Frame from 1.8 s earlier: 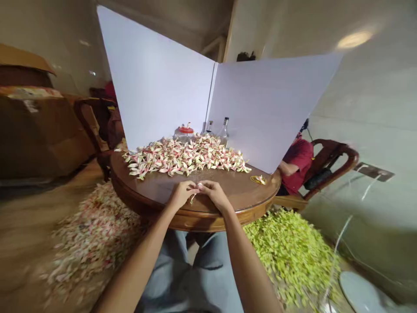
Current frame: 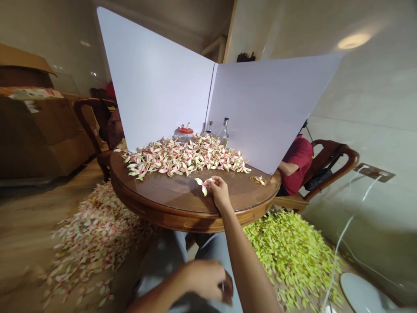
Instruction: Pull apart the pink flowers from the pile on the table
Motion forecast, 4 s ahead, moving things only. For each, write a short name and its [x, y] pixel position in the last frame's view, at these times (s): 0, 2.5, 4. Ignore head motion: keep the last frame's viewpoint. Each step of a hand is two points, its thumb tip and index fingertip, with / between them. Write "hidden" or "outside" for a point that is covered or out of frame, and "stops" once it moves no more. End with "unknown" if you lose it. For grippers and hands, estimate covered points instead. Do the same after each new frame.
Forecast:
right hand: [208, 180]/[211, 179] [210, 181]/[212, 178] [202, 185]/[201, 185]

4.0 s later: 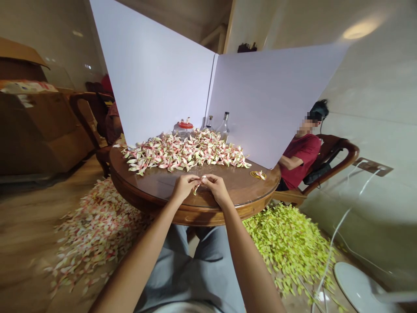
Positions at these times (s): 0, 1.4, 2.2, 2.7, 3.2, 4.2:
pink and cream flower: [198, 183] [197, 183] [203, 178] [208, 177] [204, 178] [199, 185]
pink and cream flower: [198, 183] [197, 183] [181, 173] [218, 238] hidden hidden
left hand: [201, 178]/[200, 181] [202, 180]/[200, 180] [181, 168]/[181, 168] [220, 223]/[218, 229] unknown
right hand: [202, 180]/[201, 180] [203, 179]/[200, 178] [209, 174]/[210, 176] [215, 170]/[213, 173] [209, 174]/[210, 176] [202, 180]/[200, 180]

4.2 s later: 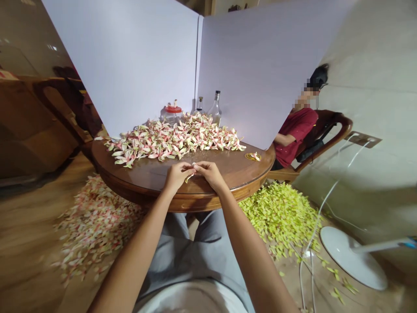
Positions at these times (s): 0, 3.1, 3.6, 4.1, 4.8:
pink and cream flower: hidden hidden [180, 153] [187, 155] [201, 160]
pink and cream flower: hidden hidden [180, 153] [187, 155] [201, 160]

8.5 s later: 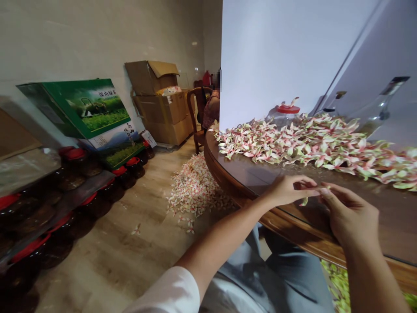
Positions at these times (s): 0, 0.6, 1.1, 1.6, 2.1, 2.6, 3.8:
pink and cream flower: [313, 192] [321, 199] [318, 196] [305, 183] [276, 167] [311, 185] [317, 197]
pink and cream flower: [313, 192] [326, 200] [323, 197] [322, 193] [347, 187] [336, 190] [350, 191]
left hand: [328, 195]/[323, 189] [323, 197]/[323, 194] [316, 190]/[320, 192] [304, 178]/[304, 182] [278, 163]/[276, 168] [313, 182]/[309, 181] [325, 192]/[320, 198]
right hand: [322, 191]/[327, 185] [327, 193]/[323, 187] [327, 191]/[321, 185] [328, 193]/[324, 188] [358, 193]/[353, 189] [334, 190]/[332, 184] [335, 190]/[324, 198]

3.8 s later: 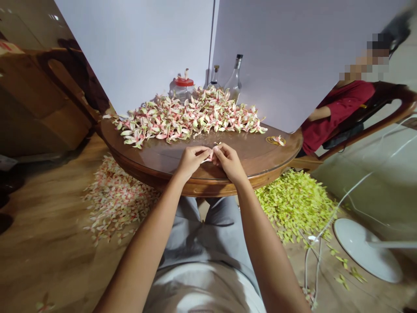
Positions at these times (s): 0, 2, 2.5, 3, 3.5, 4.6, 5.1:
right hand: [216, 147]/[214, 156] [228, 146]/[223, 140] [212, 149]/[211, 154] [214, 149]/[212, 154] stops

